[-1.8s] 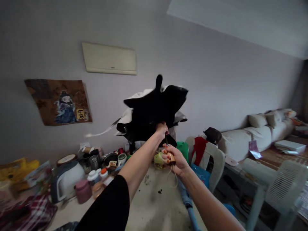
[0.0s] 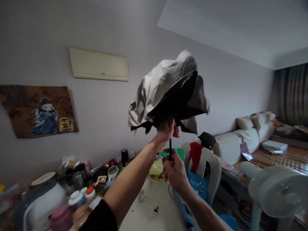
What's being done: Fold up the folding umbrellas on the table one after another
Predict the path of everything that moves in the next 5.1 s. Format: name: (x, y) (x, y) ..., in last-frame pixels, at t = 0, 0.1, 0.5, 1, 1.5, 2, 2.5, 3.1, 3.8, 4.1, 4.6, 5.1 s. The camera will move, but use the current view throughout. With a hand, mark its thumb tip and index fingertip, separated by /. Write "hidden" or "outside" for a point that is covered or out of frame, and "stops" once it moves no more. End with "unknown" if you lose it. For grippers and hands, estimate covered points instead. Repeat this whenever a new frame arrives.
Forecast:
beige folding umbrella with black lining: (169, 99) (169, 82) (151, 103) (150, 113) (166, 107) (167, 112) (178, 89) (163, 116) (149, 131) (132, 126) (148, 128) (147, 131)
left hand: (172, 117)/(174, 122) (171, 113)/(173, 118) (161, 113)/(163, 119) (157, 115)/(159, 121) (158, 118)/(160, 122) (167, 120)/(164, 126) (155, 116)/(153, 122) (144, 122)/(145, 128) (139, 121)/(143, 119) (148, 105)/(153, 106) (146, 129)/(151, 127) (155, 134)/(161, 133)
right hand: (163, 157)/(165, 154) (163, 153)/(165, 148) (161, 157)/(163, 149) (165, 162)/(163, 160) (163, 163)/(163, 162) (168, 167)/(168, 161) (174, 150)/(171, 157) (179, 144)/(182, 148) (179, 156)/(180, 161) (157, 165)/(156, 165) (172, 164)/(169, 162) (165, 162)/(162, 162)

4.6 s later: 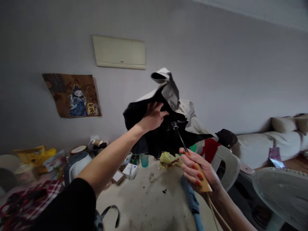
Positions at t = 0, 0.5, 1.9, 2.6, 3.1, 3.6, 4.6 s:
beige folding umbrella with black lining: (165, 117) (164, 119) (168, 131) (183, 126) (187, 117) (190, 109) (187, 79)
left hand: (162, 118)/(168, 116) (171, 123)/(178, 123) (184, 167)/(182, 177) unknown
right hand: (188, 153)/(185, 151) (180, 151)/(177, 151) (173, 144)/(180, 154) (181, 131)/(183, 139) (186, 117)/(184, 122) (186, 113)/(184, 116) (179, 111)/(178, 114)

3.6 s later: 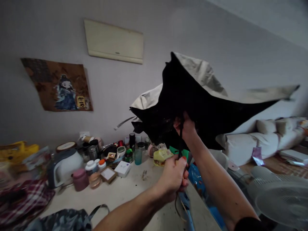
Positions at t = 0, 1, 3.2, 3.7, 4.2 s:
beige folding umbrella with black lining: (188, 108) (187, 77) (144, 157) (141, 182) (141, 172)
left hand: (187, 155)/(185, 163) (186, 149)/(181, 156) unknown
right hand: (183, 112)/(181, 115) (176, 109)/(174, 113) (191, 176)/(187, 179) unknown

